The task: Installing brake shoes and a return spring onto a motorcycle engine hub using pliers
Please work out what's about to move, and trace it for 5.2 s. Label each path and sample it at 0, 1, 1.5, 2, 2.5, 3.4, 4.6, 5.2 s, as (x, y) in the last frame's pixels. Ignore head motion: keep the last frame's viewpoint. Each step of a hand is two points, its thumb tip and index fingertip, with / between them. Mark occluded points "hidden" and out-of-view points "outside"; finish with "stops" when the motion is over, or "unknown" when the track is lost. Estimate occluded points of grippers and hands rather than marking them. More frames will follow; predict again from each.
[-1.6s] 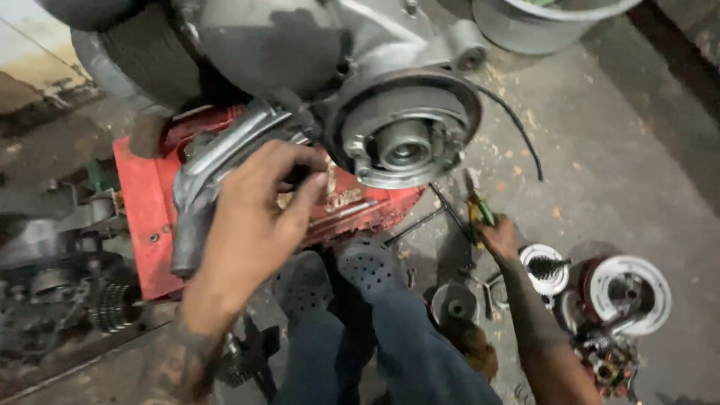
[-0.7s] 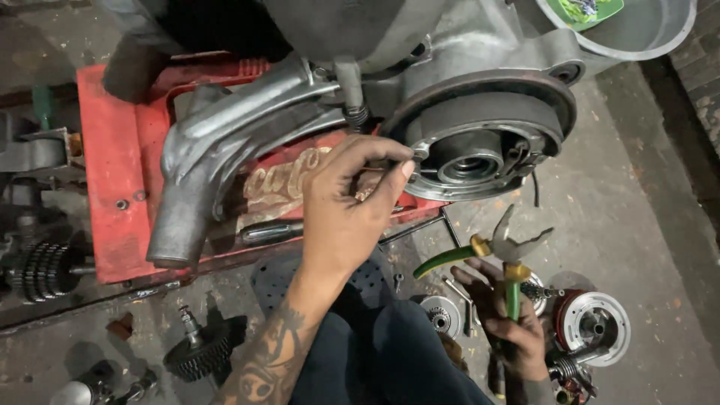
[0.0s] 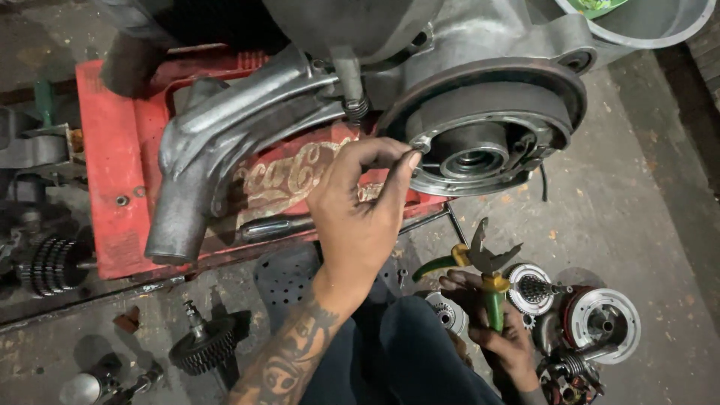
green and yellow pliers: (481, 272) (490, 281) (486, 262) (448, 244) (463, 248) (473, 242) (518, 260) (508, 268)
small metal retaining clip: (417, 152) (429, 149) (435, 147) (437, 146) (433, 149) (431, 145) (447, 148) hidden
left hand: (414, 161)/(399, 156) (414, 167)/(422, 154) (402, 172)/(431, 150) (393, 182)/(435, 149) (397, 188)/(431, 158) (401, 182)/(430, 148) (432, 159)/(439, 148) (446, 155)/(464, 140)
right hand: (480, 340)/(483, 317) (482, 348)/(470, 306) (503, 359)/(496, 331) (492, 349)/(476, 320) (519, 356)/(467, 268) (519, 323)/(473, 269) (561, 373)/(523, 296) (560, 373)/(528, 300)

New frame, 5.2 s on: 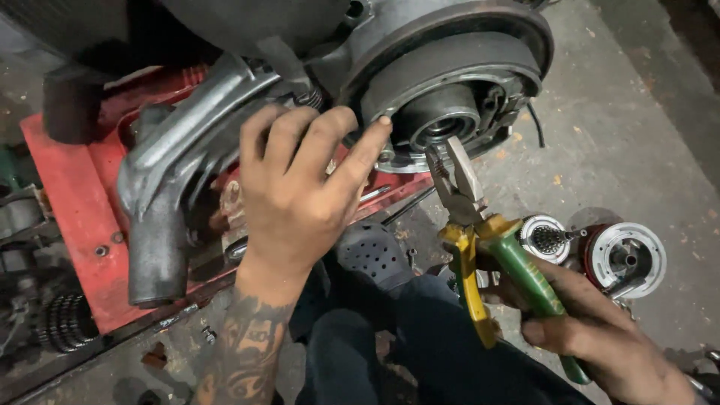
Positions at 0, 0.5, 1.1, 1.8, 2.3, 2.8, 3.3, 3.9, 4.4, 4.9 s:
green and yellow pliers: (480, 236) (483, 234) (481, 236) (468, 241) (464, 244) (460, 248) (422, 247) (423, 236) (430, 229) (417, 232)
small metal retaining clip: hidden hidden (373, 145) (378, 138) (373, 138) (369, 132) (382, 128) (388, 129) (383, 127) (377, 125)
left hand: (371, 137)/(380, 118) (361, 159)/(363, 132) (360, 171)/(358, 141) (371, 167)/(377, 140) (360, 157)/(372, 137) (359, 156)/(366, 130) (365, 163)/(378, 132) (353, 186)/(385, 133) (357, 197)/(379, 134) (361, 220)/(379, 134)
right hand: (545, 337)/(508, 265) (542, 336)/(506, 262) (540, 342)/(500, 264) (522, 339)/(492, 275) (522, 347)/(492, 277) (513, 349)/(485, 278) (484, 352)/(452, 273) (482, 340)/(437, 265) (514, 328)/(458, 254) (497, 320)/(429, 259)

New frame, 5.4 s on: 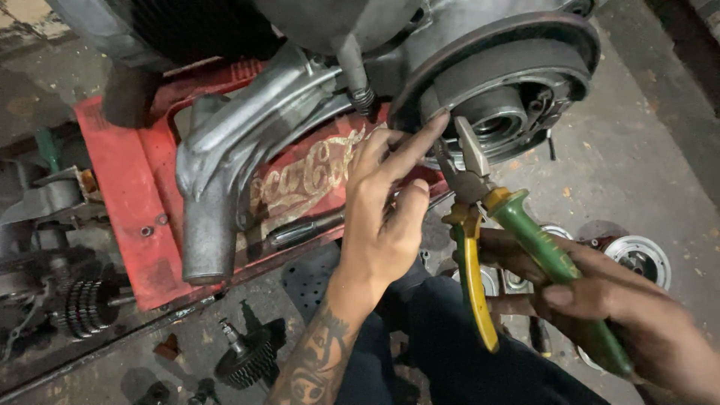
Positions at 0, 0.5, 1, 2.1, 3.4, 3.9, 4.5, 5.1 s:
green and yellow pliers: (488, 214) (482, 218) (485, 213) (500, 213) (617, 244) (636, 314) (609, 347) (602, 349)
left hand: (420, 191)/(447, 119) (419, 191)/(450, 123) (414, 184)/(445, 123) (430, 185)/(452, 124) (390, 209)/(391, 189) (406, 313)/(435, 278) (480, 242)/(493, 232) (483, 241)/(489, 231)
right hand: (561, 304)/(487, 239) (556, 309)/(489, 249) (552, 300)/(488, 242) (564, 300)/(527, 243) (668, 342)/(632, 278) (629, 359)/(624, 333) (605, 386)/(607, 365) (601, 396)/(595, 368)

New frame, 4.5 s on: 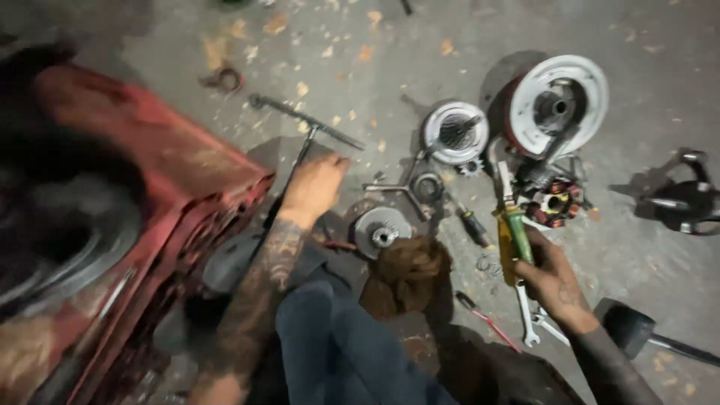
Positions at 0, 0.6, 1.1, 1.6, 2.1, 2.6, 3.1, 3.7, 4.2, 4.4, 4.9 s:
green and yellow pliers: (511, 219) (506, 224) (483, 221) (429, 223) (407, 202) (423, 194) (410, 208) (409, 215) (191, 330) (120, 348) outside
left hand: (333, 187)/(343, 167) (344, 178)/(347, 162) (222, 356)/(231, 321) outside outside outside outside outside outside outside outside
right hand: (511, 267)/(516, 237) (511, 278)/(507, 245) (497, 274)/(489, 244) (451, 275)/(446, 232) (428, 259)/(423, 218) (452, 241)/(446, 212) (437, 253)/(426, 222) (440, 265)/(430, 231) outside/(212, 340) outside/(170, 368) outside

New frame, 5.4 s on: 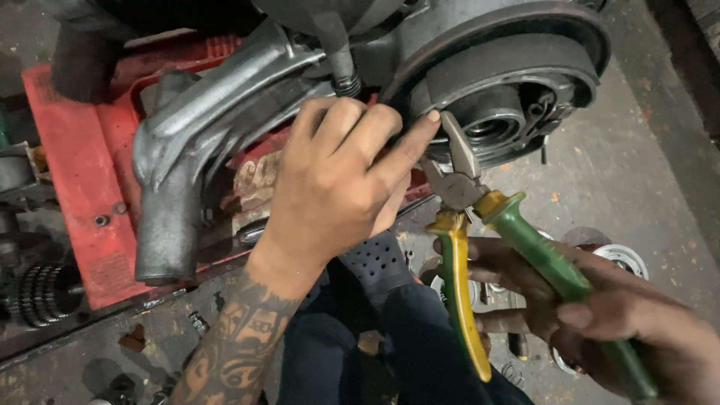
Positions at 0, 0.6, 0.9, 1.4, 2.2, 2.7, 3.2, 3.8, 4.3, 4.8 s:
left hand: (401, 146)/(431, 113) (403, 157)/(431, 114) (398, 162)/(429, 113) (396, 162)/(419, 118) (402, 166)/(429, 120) (409, 139)/(428, 114) stops
right hand: (569, 316)/(474, 244) (578, 317)/(543, 260) (575, 316)/(521, 256) (558, 318)/(494, 257) (576, 319)/(548, 260) (556, 326)/(485, 257) (556, 333)/(477, 242) (548, 345)/(485, 254) (564, 346)/(504, 257) (567, 335)/(506, 255)

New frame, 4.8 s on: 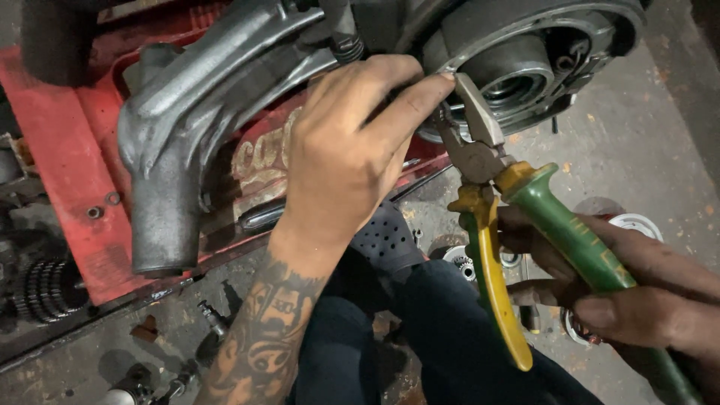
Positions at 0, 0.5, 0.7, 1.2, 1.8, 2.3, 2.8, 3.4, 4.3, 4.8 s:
green and yellow pliers: (502, 197) (497, 203) (494, 206) (493, 206) (482, 200) (483, 197) (481, 197) (466, 215) (471, 217) (483, 213)
left hand: (422, 99)/(442, 76) (414, 93)/(468, 59) (406, 90)/(473, 60) (432, 102)/(453, 75) (408, 112)/(443, 75) (398, 113)/(430, 84) (402, 118)/(429, 86) (404, 119)/(436, 93) (418, 119)/(443, 93) (414, 117)/(442, 100)
right hand: (600, 318)/(527, 230) (594, 330)/(508, 230) (590, 342)/(489, 232) (598, 344)/(505, 241) (574, 334)/(500, 227) (569, 324)/(503, 229) (564, 319)/(492, 226) (553, 348)/(486, 245) (545, 355)/(475, 250) (566, 351)/(487, 241)

